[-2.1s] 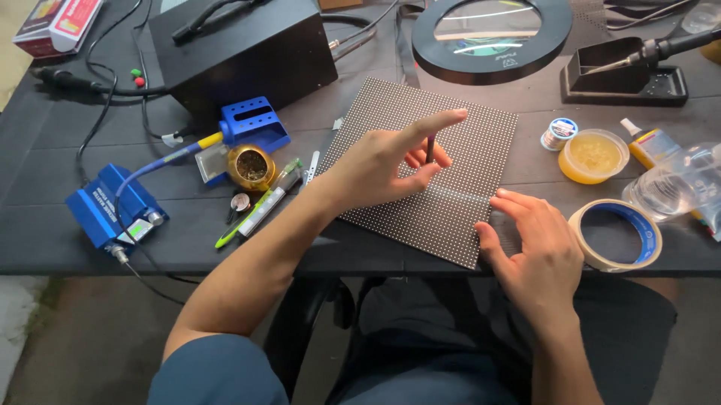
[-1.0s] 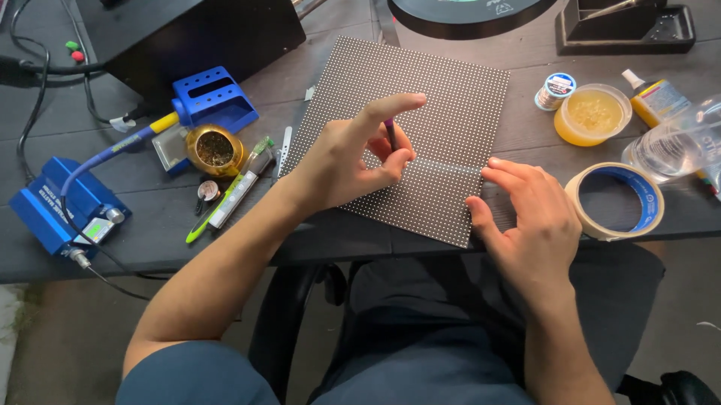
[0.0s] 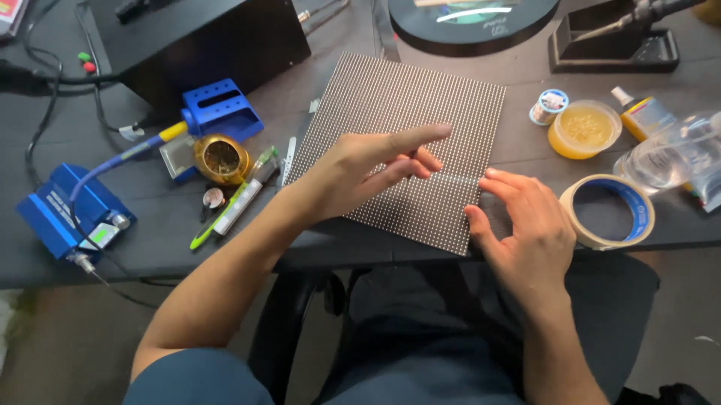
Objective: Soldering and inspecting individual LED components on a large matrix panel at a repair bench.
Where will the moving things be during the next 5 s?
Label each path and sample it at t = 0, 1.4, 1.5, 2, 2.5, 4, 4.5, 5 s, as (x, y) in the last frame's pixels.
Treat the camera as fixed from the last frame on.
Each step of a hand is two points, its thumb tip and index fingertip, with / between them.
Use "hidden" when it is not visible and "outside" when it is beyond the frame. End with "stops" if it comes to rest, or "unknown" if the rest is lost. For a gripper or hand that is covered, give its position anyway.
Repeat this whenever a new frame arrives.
left hand: (415, 170)/(441, 130) (417, 180)/(437, 129) (420, 183)/(439, 127) (422, 184)/(436, 138) (417, 169)/(440, 124) (415, 169)/(444, 117) (416, 168)/(445, 115) (420, 168)/(447, 121)

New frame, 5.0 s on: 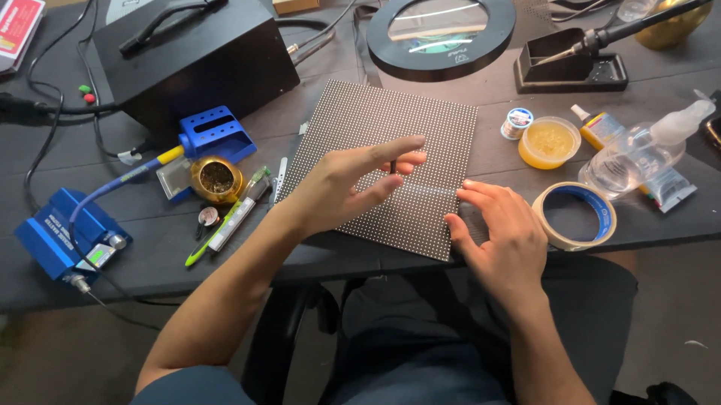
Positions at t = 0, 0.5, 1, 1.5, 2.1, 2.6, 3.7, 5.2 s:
thin black precision screwdriver: (393, 170) (392, 169) (402, 169) (406, 173) (422, 187) (414, 173) (416, 175) (424, 175)
left hand: (401, 179)/(423, 136) (403, 180)/(418, 130) (413, 181)/(425, 131) (413, 186)/(428, 139) (430, 186)/(465, 162) (424, 197)/(448, 155) (421, 193)/(451, 152) (422, 182)/(453, 150)
right hand: (445, 212)/(457, 192) (446, 212)/(457, 192) (447, 212)/(458, 193) (446, 212)/(458, 193) (446, 214)/(460, 194) (440, 218)/(455, 196) (441, 217)/(456, 197) (593, 372)/(630, 394)

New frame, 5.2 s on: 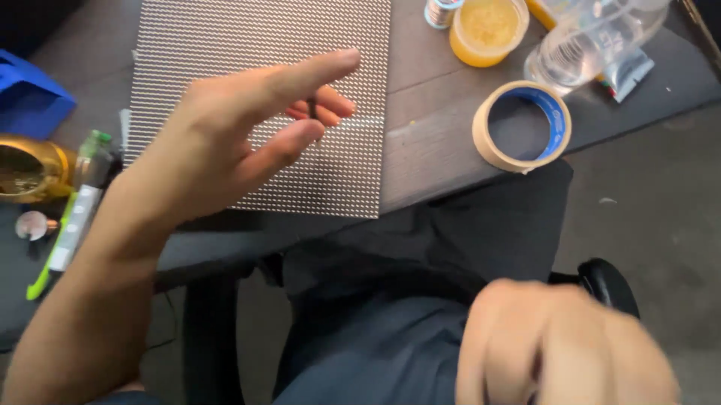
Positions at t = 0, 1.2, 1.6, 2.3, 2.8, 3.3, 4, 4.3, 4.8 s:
thin black precision screwdriver: (313, 113) (304, 103) (299, 107) (298, 99) (326, 111) (336, 125) (341, 115) (346, 113) (337, 115)
left hand: (315, 122)/(348, 62) (315, 107)/(330, 53) (333, 120)/(325, 47) (307, 120)/(321, 39) (338, 133)/(350, 59) (343, 137)/(368, 81) (360, 125)/(382, 71) (368, 141)/(394, 70) (367, 145)/(373, 80)
right hand: (581, 399)/(615, 388) (381, 155)/(378, 152) (382, 151)/(375, 149) (385, 151)/(378, 150) (385, 150)/(378, 149) (386, 149)/(380, 147) (383, 158)/(374, 158) stops

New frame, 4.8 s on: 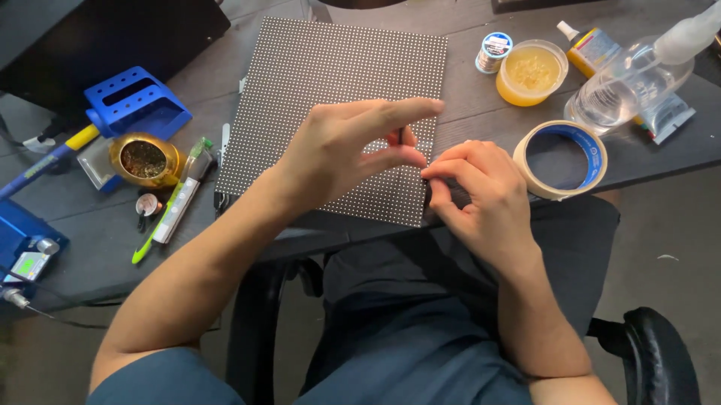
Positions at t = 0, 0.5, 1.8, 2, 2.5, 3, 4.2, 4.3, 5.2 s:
thin black precision screwdriver: (401, 137) (402, 140) (405, 136) (403, 140) (403, 142) (401, 146) (417, 140) (416, 141) (437, 142)
left hand: (422, 163)/(434, 112) (423, 162)/(438, 110) (413, 154)/(441, 93) (416, 163)/(435, 107) (421, 161)/(434, 104) (421, 160)/(436, 110) (424, 155)/(441, 96) (425, 154)/(441, 99) (436, 153)/(478, 114)
right hand: (433, 177)/(428, 176) (434, 174)/(428, 175) (437, 173)/(429, 172) (437, 174)/(429, 173) (438, 174)/(430, 173) (438, 175)/(430, 173) (456, 173)/(448, 161) (455, 173)/(446, 160) (455, 174)/(443, 168)

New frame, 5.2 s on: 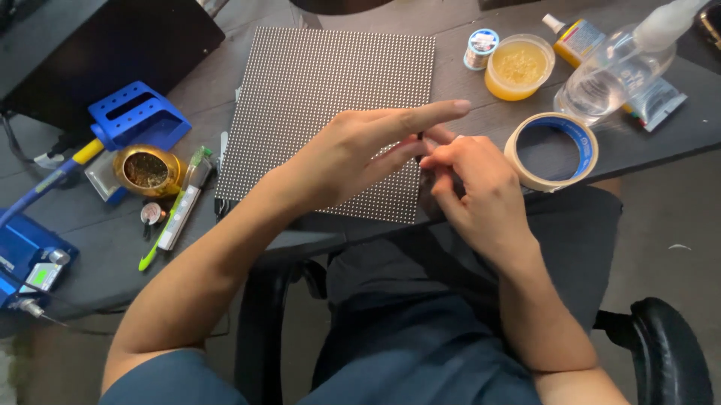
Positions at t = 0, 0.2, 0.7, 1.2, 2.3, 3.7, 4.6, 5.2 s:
thin black precision screwdriver: (420, 137) (422, 137) (425, 138) hidden (404, 154) (402, 148) (400, 151) (398, 146)
left hand: (421, 149)/(456, 108) (433, 161)/(466, 126) (435, 152)/(465, 111) (427, 169)/(445, 116) (419, 171)/(436, 131) (417, 157)/(424, 117) (417, 163)/(422, 120) (415, 171)/(424, 107)
right hand: (443, 168)/(431, 163) (443, 171)/(435, 166) (418, 174)/(431, 167) (408, 177)/(419, 166) (413, 178)/(422, 167) (411, 180)/(415, 171) (409, 179)/(415, 172) (404, 183)/(405, 170)

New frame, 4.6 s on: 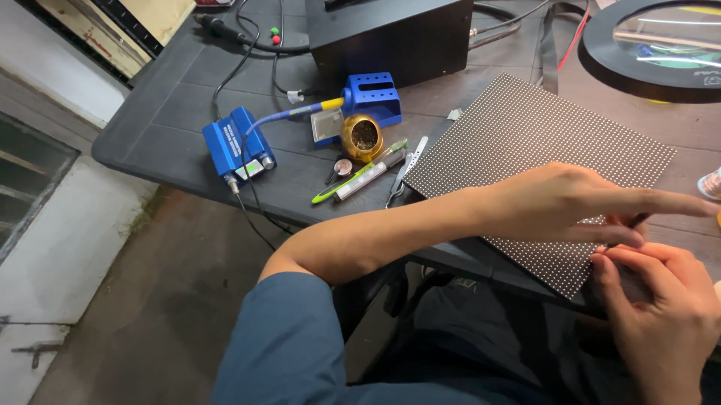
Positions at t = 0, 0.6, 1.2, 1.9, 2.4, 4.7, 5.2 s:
thin black precision screwdriver: (634, 223) (637, 217) (640, 211) (636, 229) (632, 237) hidden hidden
left hand: (637, 242)/(696, 206) (636, 247)/(711, 196) (645, 231)/(702, 191) (642, 247)/(696, 220) (639, 254)/(692, 230) (643, 265)/(716, 253) (648, 275)/(706, 238)
right hand: (602, 253)/(611, 250) (605, 253)/(611, 242) (621, 253)/(620, 250) (630, 272)/(625, 264) (615, 271)/(624, 261) unknown

